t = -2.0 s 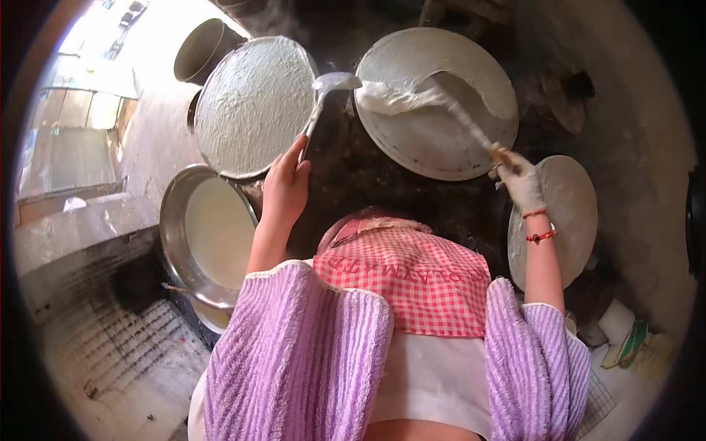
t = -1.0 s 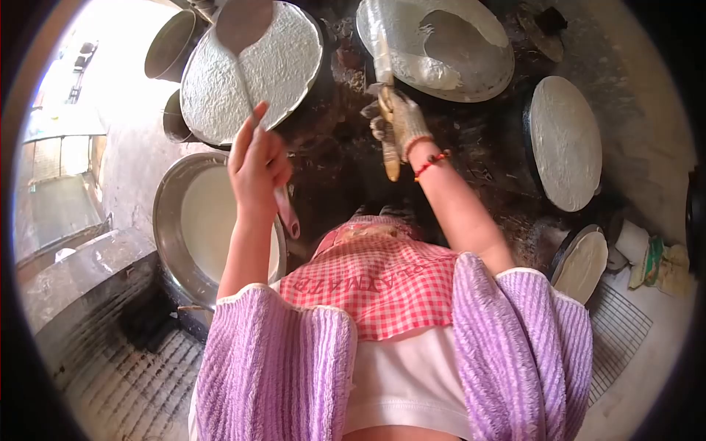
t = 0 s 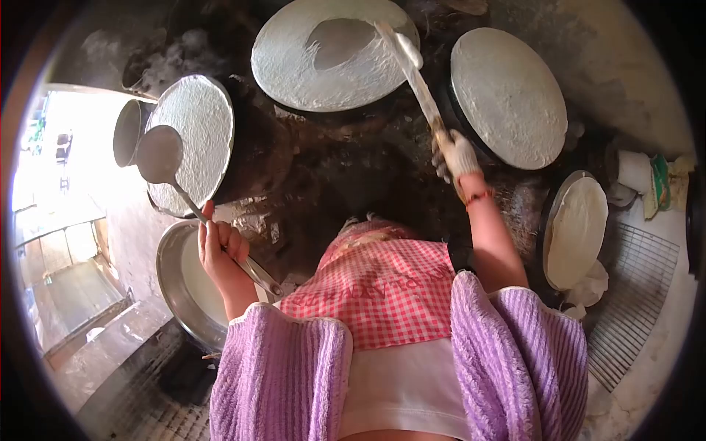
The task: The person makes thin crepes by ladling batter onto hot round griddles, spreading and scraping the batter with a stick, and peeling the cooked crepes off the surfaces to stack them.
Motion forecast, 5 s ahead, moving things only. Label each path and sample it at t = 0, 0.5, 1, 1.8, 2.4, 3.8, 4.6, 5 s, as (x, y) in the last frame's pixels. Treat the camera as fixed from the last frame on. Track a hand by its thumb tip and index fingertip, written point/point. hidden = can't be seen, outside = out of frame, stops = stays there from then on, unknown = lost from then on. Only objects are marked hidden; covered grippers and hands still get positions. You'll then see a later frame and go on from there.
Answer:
metal ladle: (192, 205) (184, 217) (169, 241) (186, 230) (265, 127) (316, 166) (538, 194) (511, 155)
long flat spreading stick: (426, 103) (432, 68) (361, 88) (356, 62) (374, 94) (552, 242) (587, 298) (605, 305)
thin round crepe: (577, 232) (577, 232) (577, 232) (577, 232) (577, 232) (577, 232) (558, 217) (574, 230)
left hand: (209, 222)/(211, 201) (202, 234)/(203, 213) (181, 250)/(182, 232) (206, 245)/(203, 226) (270, 140)/(282, 126) (286, 190)/(321, 175) (525, 197)/(539, 201) (499, 153)/(515, 162)
right hand: (437, 126)/(438, 146) (430, 89)/(437, 80) (358, 107)/(365, 95) (376, 87)/(377, 75) (413, 136)/(410, 123) (508, 277)/(522, 267) (582, 279)/(577, 284) (600, 286)/(600, 285)

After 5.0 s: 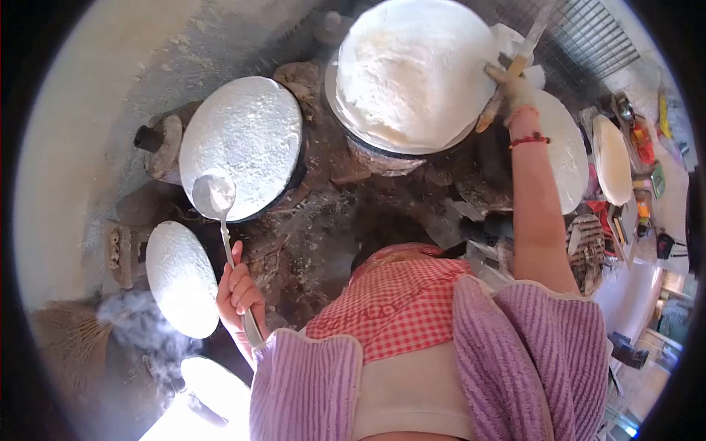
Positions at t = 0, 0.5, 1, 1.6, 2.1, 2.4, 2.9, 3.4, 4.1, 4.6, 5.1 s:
metal ladle: (228, 249) (353, 251) (523, 214) (538, 217) (421, 272) (346, 341) (371, 439) (385, 434) (372, 416) outside outside
long flat spreading stick: (521, 60) hidden (610, 141) (589, 193) (543, 186) (479, 136) (328, 359) (361, 419) (366, 404) outside (377, 420)
thin round crepe: (417, 75) (630, 148) (612, 161) stops
left hand: (223, 266)/(237, 242) (341, 271)/(362, 246) (522, 246)/(527, 215) (540, 241)/(539, 216) (403, 306)/(426, 273) (333, 371)/(351, 341) outside/(360, 439) (400, 431)/(394, 426) (370, 416)/(372, 411) outside outside
right hand: (489, 65)/(492, 60) (670, 157)/(675, 150) (623, 182)/(623, 172) (580, 217)/(580, 210) (533, 222)/(534, 209) (479, 176)/(475, 159) (382, 348)/(360, 343) (373, 415)/(365, 407) (386, 397)/(374, 397) outside (386, 411)/(379, 400)

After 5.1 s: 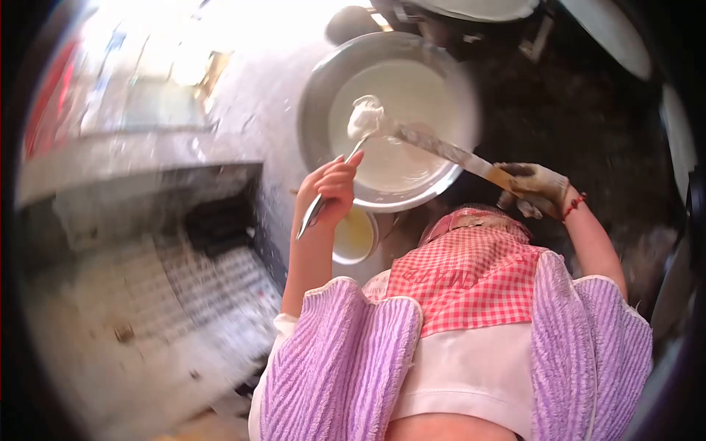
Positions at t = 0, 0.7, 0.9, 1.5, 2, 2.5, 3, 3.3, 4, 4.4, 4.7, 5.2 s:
metal ladle: (347, 160) (680, 246) hidden hidden hidden hidden hidden hidden hidden hidden hidden (669, 236)
long flat spreading stick: (463, 160) (672, 333) (669, 327) (661, 314) (666, 313) (685, 276) hidden (684, 287) (685, 271) (682, 269) (684, 259) (633, 305)
left hand: (337, 155)/(361, 146) (679, 241)/(673, 256) unknown
right hand: (514, 181)/(499, 170) (634, 341)/(641, 343) (623, 352)/(625, 351) (647, 307)/(646, 312) (657, 306)/(654, 313) (677, 274)/(674, 276) (678, 285)/(676, 283) (676, 295)/(675, 292) (673, 308)/(679, 296) (671, 306)/(675, 299) (673, 287)/(674, 284) (614, 284)/(612, 292)

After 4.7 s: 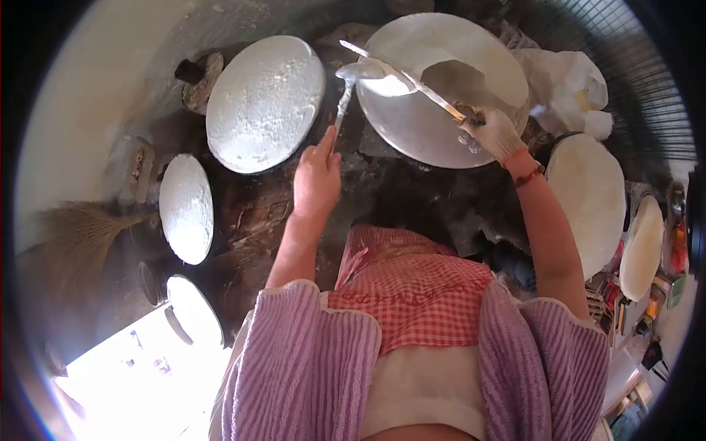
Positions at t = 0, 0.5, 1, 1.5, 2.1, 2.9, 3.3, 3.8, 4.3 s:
metal ladle: (340, 117) (376, 191) (220, 198) (241, 214) (243, 223) (232, 213) (356, 164) (421, 192) (332, 99)
long flat spreading stick: (426, 92) (492, 184) (411, 167) (468, 164) (537, 161) (484, 133) (456, 154) (444, 159) (425, 179)
left hand: (335, 156)/(331, 129) (364, 208)/(375, 187) (226, 208)/(237, 193) (246, 223)/(258, 206) (250, 233)/(263, 214) (241, 222)/(249, 206) (359, 175)/(374, 168) (422, 178)/(437, 178) (325, 97)/(354, 94)
right hand: (467, 124)/(465, 111) (453, 231)/(467, 224) (410, 206)/(408, 205) (476, 205)/(488, 200) (518, 194)/(523, 180) (494, 173)/(502, 162) (476, 212)/(476, 193) (457, 196)/(452, 180) (441, 222)/(444, 199)

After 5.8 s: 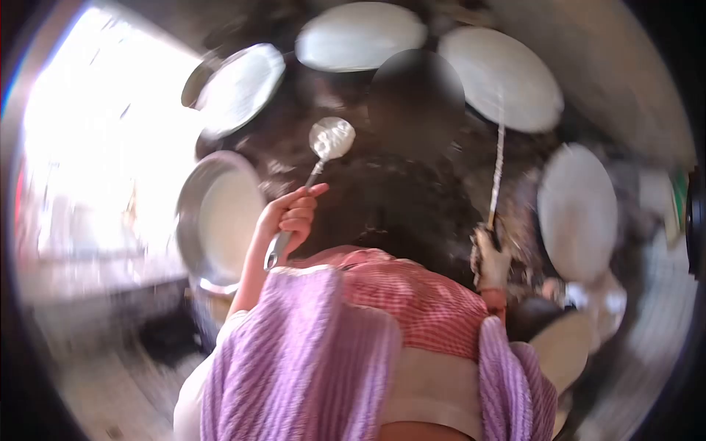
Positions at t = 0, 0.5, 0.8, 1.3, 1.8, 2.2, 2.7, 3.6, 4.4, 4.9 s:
metal ladle: (310, 184) (160, 230) (179, 241) (168, 227) (154, 251) (174, 227) (371, 286) (533, 361) (512, 296) (490, 263)
long flat spreading stick: (496, 176) (272, 85) (275, 77) (291, 36) (245, 30) (324, 39) outside (546, 423) (518, 390) (525, 375)
thin round crepe: (240, 88) (240, 88) (240, 88) (242, 93) (216, 90) (245, 104) outside outside (532, 438) (532, 438)
left hand: (299, 187)/(322, 184) (163, 242)/(170, 227) (180, 250)/(185, 237) (167, 238)/(171, 223) (155, 262)/(159, 248) (172, 240)/(183, 232) (342, 286)/(368, 296) (519, 369)/(522, 367) (501, 289)/(505, 305) (474, 256)/(481, 273)
right hand: (478, 232)/(486, 221) (272, 135)/(275, 129) (267, 106)/(268, 101) (275, 58)/(284, 48) (240, 57)/(257, 50) (303, 75)/(322, 74) outside outside (503, 394)/(498, 395) (507, 378)/(507, 376)

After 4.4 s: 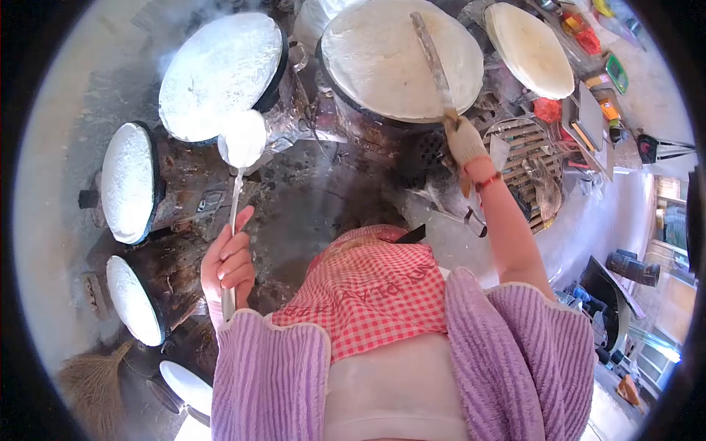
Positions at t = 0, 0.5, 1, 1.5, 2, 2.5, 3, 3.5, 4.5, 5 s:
metal ladle: (234, 205) (208, 241) (204, 261) (187, 289) (199, 327) (185, 276) (185, 302) (193, 314) outside (321, 401)
long flat spreading stick: (443, 94) (412, 92) (401, 110) (348, 112) (294, 39) (382, 111) (311, 76) (292, 80) (266, 405) (289, 407)
left hand: (223, 228)/(248, 208) (203, 266)/(223, 246) (201, 283)/(217, 263) (190, 311)/(199, 290) (209, 349)/(210, 326) (187, 306)/(195, 279) (191, 328)/(197, 305) (202, 341)/(205, 315) outside (324, 401)/(329, 396)
right hand: (448, 117)/(454, 120) (415, 121)/(417, 118) (401, 140)/(411, 140) (353, 139)/(353, 143) (300, 71)/(304, 74) (385, 150)/(391, 149) (317, 96)/(327, 95) (286, 102)/(294, 104) (271, 400)/(265, 391) (283, 407)/(281, 397)

